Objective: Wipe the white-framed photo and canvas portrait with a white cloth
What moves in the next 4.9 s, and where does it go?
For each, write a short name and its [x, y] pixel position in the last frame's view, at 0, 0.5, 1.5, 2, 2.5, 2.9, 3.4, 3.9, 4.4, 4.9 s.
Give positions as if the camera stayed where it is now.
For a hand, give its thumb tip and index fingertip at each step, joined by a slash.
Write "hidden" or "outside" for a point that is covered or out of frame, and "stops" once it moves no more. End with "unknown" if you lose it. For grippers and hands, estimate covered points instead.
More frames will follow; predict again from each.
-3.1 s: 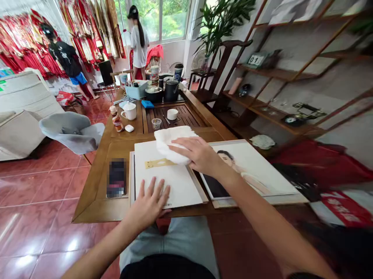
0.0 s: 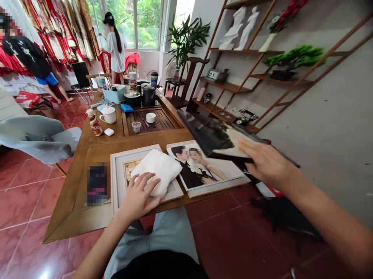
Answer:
white cloth: [156, 170] [146, 163] [145, 165] [146, 169] [145, 175] [145, 176] [149, 179] [150, 175] [145, 167] [151, 165]
dark canvas portrait with white back: [228, 139] [215, 158] [211, 163] stops
left hand: [159, 194]/[159, 179] [143, 182]/[143, 170] [142, 186]/[141, 171] [144, 192]/[145, 175] [136, 167]/[136, 167] [125, 165]/[128, 158] [126, 167]/[129, 158] [131, 193]/[128, 164] stops
right hand: [241, 157]/[232, 149] [225, 172]/[209, 166] [222, 178]/[209, 171] [218, 186]/[207, 172] [168, 192]/[154, 175] [158, 195]/[137, 178] [165, 187]/[144, 182] [159, 190]/[142, 179] [148, 184]/[134, 175] [153, 181]/[141, 172]

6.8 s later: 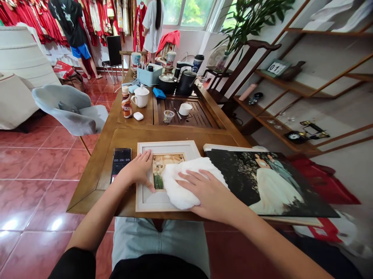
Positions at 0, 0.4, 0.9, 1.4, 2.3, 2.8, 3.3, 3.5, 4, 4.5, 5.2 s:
white cloth: [191, 182] [185, 164] [184, 176] [180, 166] [179, 170] [183, 182] [183, 177] [184, 179] [188, 178] [180, 146] [184, 180]
left hand: [156, 192]/[155, 153] [157, 192]/[154, 153] [156, 191]/[155, 153] [156, 195]/[155, 153] [160, 198]/[155, 154] stops
right hand: [186, 200]/[175, 182] [179, 180]/[170, 164] [178, 195]/[168, 176] [173, 185]/[164, 166] [179, 189]/[165, 171] [186, 202]/[168, 183] [184, 197]/[167, 178] [186, 199]/[169, 180] [195, 195]/[173, 180] [186, 158]/[167, 144] [194, 197]/[167, 185]

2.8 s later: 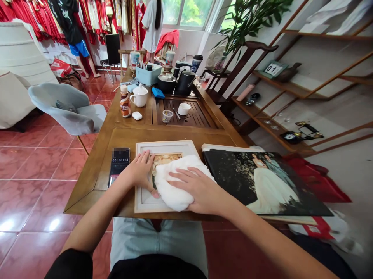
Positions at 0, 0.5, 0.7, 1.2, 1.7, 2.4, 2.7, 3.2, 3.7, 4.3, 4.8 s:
white cloth: [181, 182] [182, 177] [183, 179] [187, 178] [179, 146] [183, 180] [190, 196] [197, 198] [192, 199] [195, 145] [195, 146]
right hand: [184, 202]/[166, 183] [183, 198]/[165, 178] [184, 199]/[167, 180] [194, 195]/[172, 180] [185, 158]/[165, 144] [193, 197]/[165, 185] [200, 221]/[168, 202] [189, 221]/[174, 199] [183, 221]/[170, 198] [193, 159]/[179, 147] [189, 156]/[184, 151]

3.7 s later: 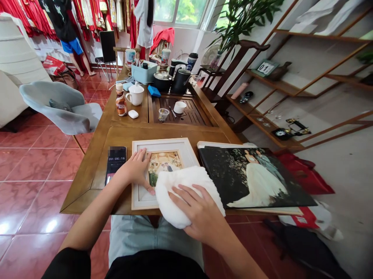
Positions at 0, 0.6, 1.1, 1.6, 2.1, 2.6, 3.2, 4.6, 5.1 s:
white cloth: [188, 195] [190, 143] [191, 144] [193, 154] [191, 148] [219, 187] [175, 175] stops
dark canvas portrait with white back: [252, 176] [252, 176] [252, 176] [252, 176] [252, 176] [252, 176] [252, 176] [251, 165] [252, 166]
right hand: [179, 216]/[166, 195] [188, 157]/[175, 144] [185, 154]/[179, 149] [188, 166]/[181, 161] [200, 162]/[189, 144] [210, 205]/[195, 188] [223, 199]/[233, 176] [258, 204]/[255, 184] [251, 203]/[249, 190]

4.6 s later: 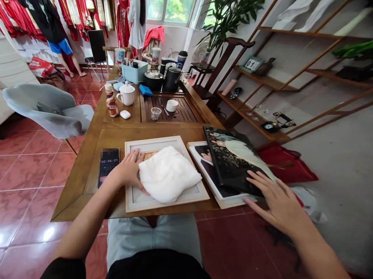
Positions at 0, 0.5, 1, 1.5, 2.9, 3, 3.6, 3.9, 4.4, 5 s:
white cloth: [168, 174] [168, 174] [168, 174] [168, 174] [202, 171] [206, 181] [187, 143] [194, 158] [202, 174] [182, 150]
dark canvas portrait with white back: [240, 160] [241, 161] [242, 170] [244, 173] stops
right hand: [249, 196]/[245, 178] [243, 196]/[240, 184] [250, 208]/[247, 195] [234, 194]/[233, 176] [204, 191]/[183, 176] [209, 202]/[186, 185] [186, 156]/[173, 146] [196, 174]/[179, 163] [205, 191]/[184, 178] [180, 167]/[166, 156]

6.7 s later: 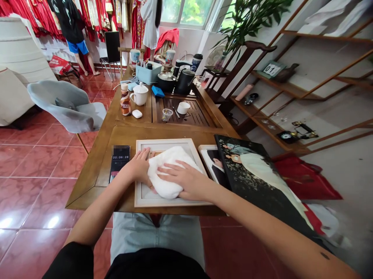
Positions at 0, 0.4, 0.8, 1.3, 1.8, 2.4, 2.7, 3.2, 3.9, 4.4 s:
white cloth: [173, 171] [174, 172] [176, 175] [184, 171] [192, 173] [197, 179] [196, 188] [195, 191] [175, 197] [192, 197]
left hand: [159, 193]/[155, 153] [158, 192]/[155, 151] [157, 192]/[153, 151] [158, 193]/[153, 151] [158, 192]/[153, 151] [158, 192]/[154, 151] [158, 187]/[154, 151] [158, 163]/[159, 150] stops
right hand: [178, 187]/[158, 174] [181, 188]/[160, 174] [183, 190]/[162, 178] [190, 190]/[170, 177] [195, 194]/[176, 180] [201, 200]/[184, 187] [200, 209]/[182, 192] [196, 212]/[179, 191] [161, 223]/[151, 196] [176, 216]/[171, 195]

